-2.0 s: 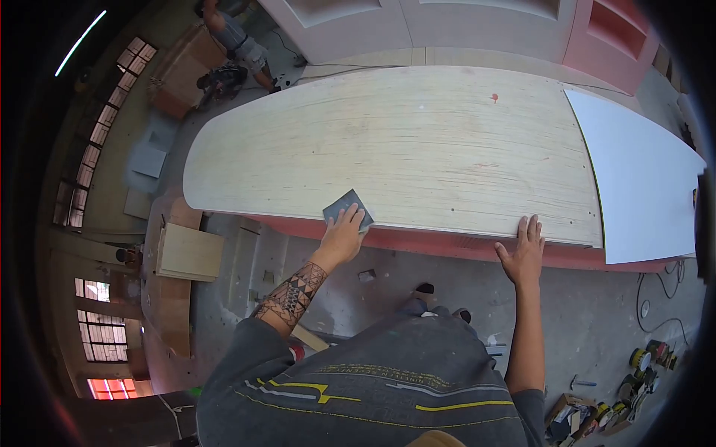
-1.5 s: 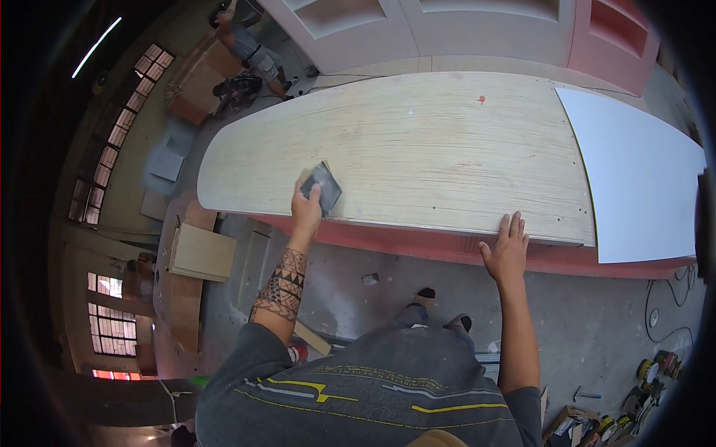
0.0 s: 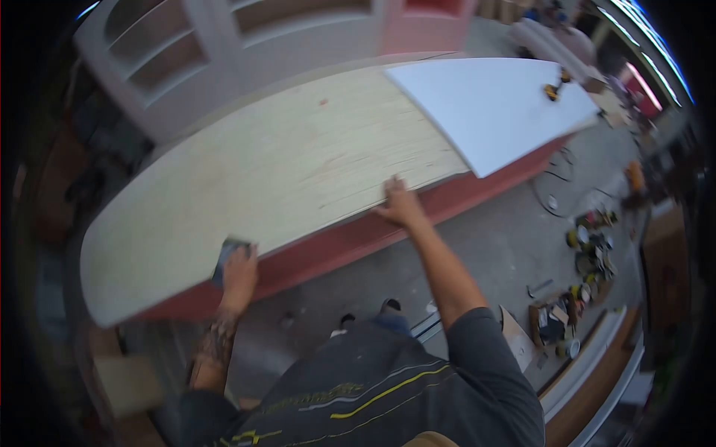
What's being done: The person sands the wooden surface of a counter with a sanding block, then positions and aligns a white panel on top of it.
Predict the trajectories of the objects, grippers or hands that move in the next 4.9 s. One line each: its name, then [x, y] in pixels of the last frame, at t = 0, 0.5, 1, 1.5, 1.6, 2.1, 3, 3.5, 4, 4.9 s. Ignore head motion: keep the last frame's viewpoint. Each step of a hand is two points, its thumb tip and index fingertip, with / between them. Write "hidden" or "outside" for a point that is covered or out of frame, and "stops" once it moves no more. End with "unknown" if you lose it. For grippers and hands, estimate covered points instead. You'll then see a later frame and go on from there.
dark gray sanding block: [232, 260] [231, 256] [239, 268] [233, 242] [236, 243] [236, 249] [245, 264] [234, 249] stops
left hand: [249, 267]/[251, 246] [250, 266]/[249, 240] [255, 271]/[253, 248] [246, 256]/[247, 230] [249, 260]/[248, 233] [250, 261]/[250, 234] [258, 266]/[253, 241] [250, 255]/[244, 231] stops

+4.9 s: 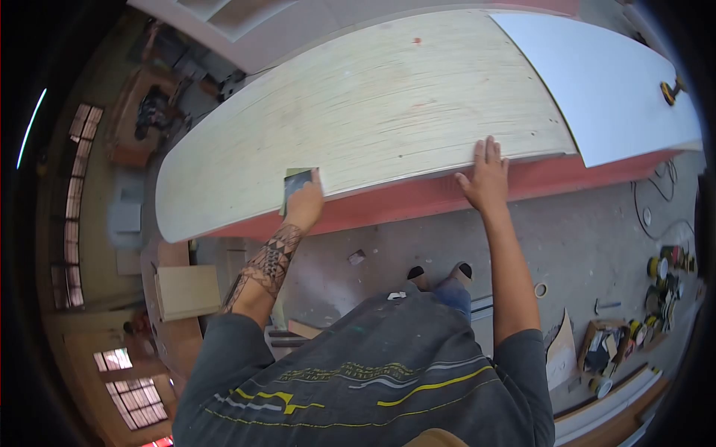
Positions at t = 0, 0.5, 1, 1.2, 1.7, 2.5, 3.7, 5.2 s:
dark gray sanding block: [299, 189] [309, 202] [297, 187] [308, 201] [300, 189] [302, 190] [303, 195] [302, 204]
left hand: [316, 201]/[312, 175] [321, 207]/[320, 181] [316, 200]/[315, 172] [322, 209]/[322, 181] [318, 202]/[317, 174] [319, 202]/[322, 175] [318, 207]/[323, 181] [322, 210]/[323, 185]

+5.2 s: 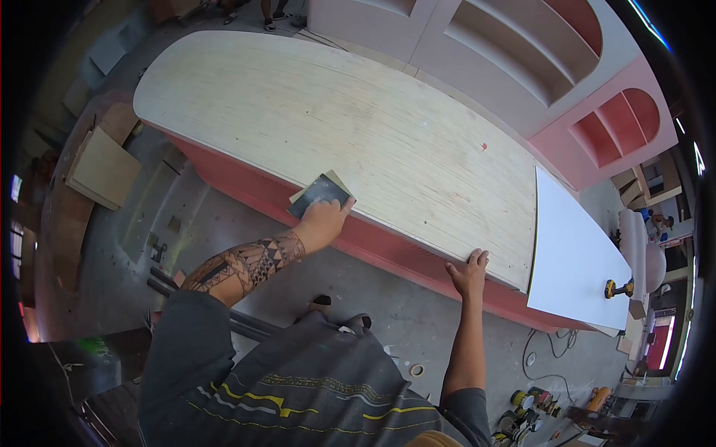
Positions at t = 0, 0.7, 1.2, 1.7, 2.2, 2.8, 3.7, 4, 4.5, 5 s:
dark gray sanding block: [321, 197] [329, 191] [332, 197] [329, 183] [329, 186] [337, 181] [330, 188] [333, 177] [329, 190] [329, 197]
left hand: [336, 216]/[352, 196] [334, 208]/[352, 188] [337, 214]/[356, 198] [336, 206]/[352, 187] [336, 208]/[356, 190] [340, 204]/[359, 184] [339, 212]/[356, 191] [341, 198]/[359, 178] [339, 213]/[355, 192] [336, 214]/[354, 196]

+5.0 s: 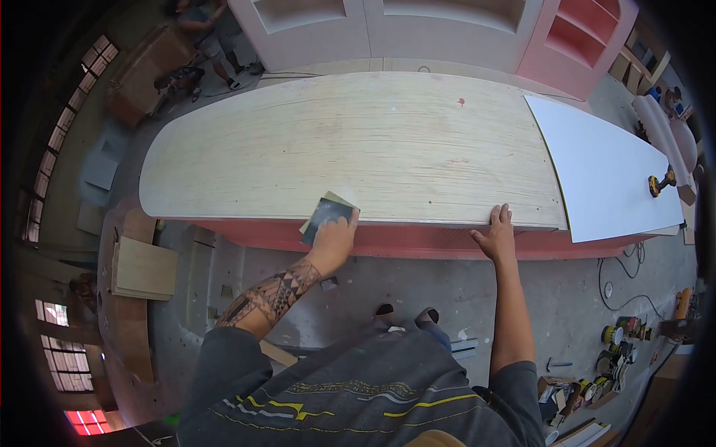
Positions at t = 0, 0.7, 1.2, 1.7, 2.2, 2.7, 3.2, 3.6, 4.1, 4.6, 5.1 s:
dark gray sanding block: [329, 218] [376, 187] [243, 204] [279, 203] [351, 207] [417, 202] [271, 194] [453, 209] [485, 175] [536, 197] [512, 114]
left hand: [342, 230]/[351, 207] [378, 201]/[384, 178] [264, 203]/[255, 188] [294, 215]/[292, 197] [354, 221]/[360, 203] [418, 221]/[426, 201] [294, 195]/[286, 179] [453, 227]/[462, 207] [493, 194]/[492, 173] [541, 217]/[545, 197] [526, 122]/[517, 108]
right hand: [472, 233]/[499, 205] [475, 236]/[499, 204] [474, 235]/[500, 203] [477, 237]/[502, 203] [478, 235]/[504, 203] [479, 237]/[501, 206] [476, 386]/[486, 387] [514, 332]/[521, 326] [569, 331]/[575, 327] [591, 212]/[598, 205] [585, 204]/[598, 197]

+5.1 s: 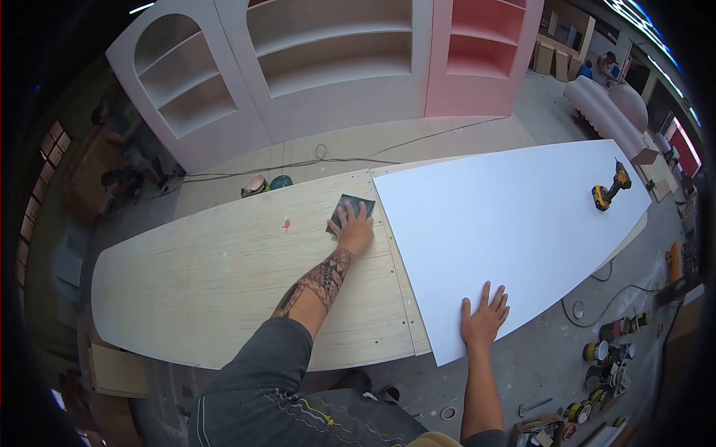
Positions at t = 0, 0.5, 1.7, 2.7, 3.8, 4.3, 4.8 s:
dark gray sanding block: [351, 217] [350, 204] [338, 183] [340, 183] [349, 201] stops
left hand: [371, 220]/[360, 204] [366, 213]/[362, 197] [359, 189]/[355, 175] [355, 193]/[363, 177] [365, 204]/[369, 193] [364, 208]/[369, 197] [365, 212]/[370, 197]

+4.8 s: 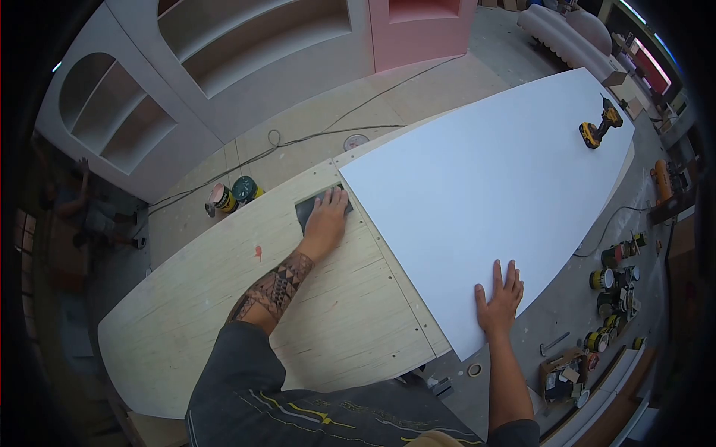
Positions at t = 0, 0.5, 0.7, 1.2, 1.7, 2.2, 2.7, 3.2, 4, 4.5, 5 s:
dark gray sanding block: [323, 208] [344, 238] [320, 210] [381, 310] [404, 348] [393, 359] [323, 382] [232, 414] [276, 380] [239, 408] [238, 423]
left hand: [340, 212]/[341, 192] [356, 239]/[360, 216] [341, 215]/[339, 195] [389, 318]/[403, 298] [405, 356]/[419, 333] [393, 368]/[394, 344] [344, 388]/[330, 370] [252, 406]/[235, 394] [284, 388]/[271, 370] [245, 413]/[232, 398] [246, 426]/[233, 410]

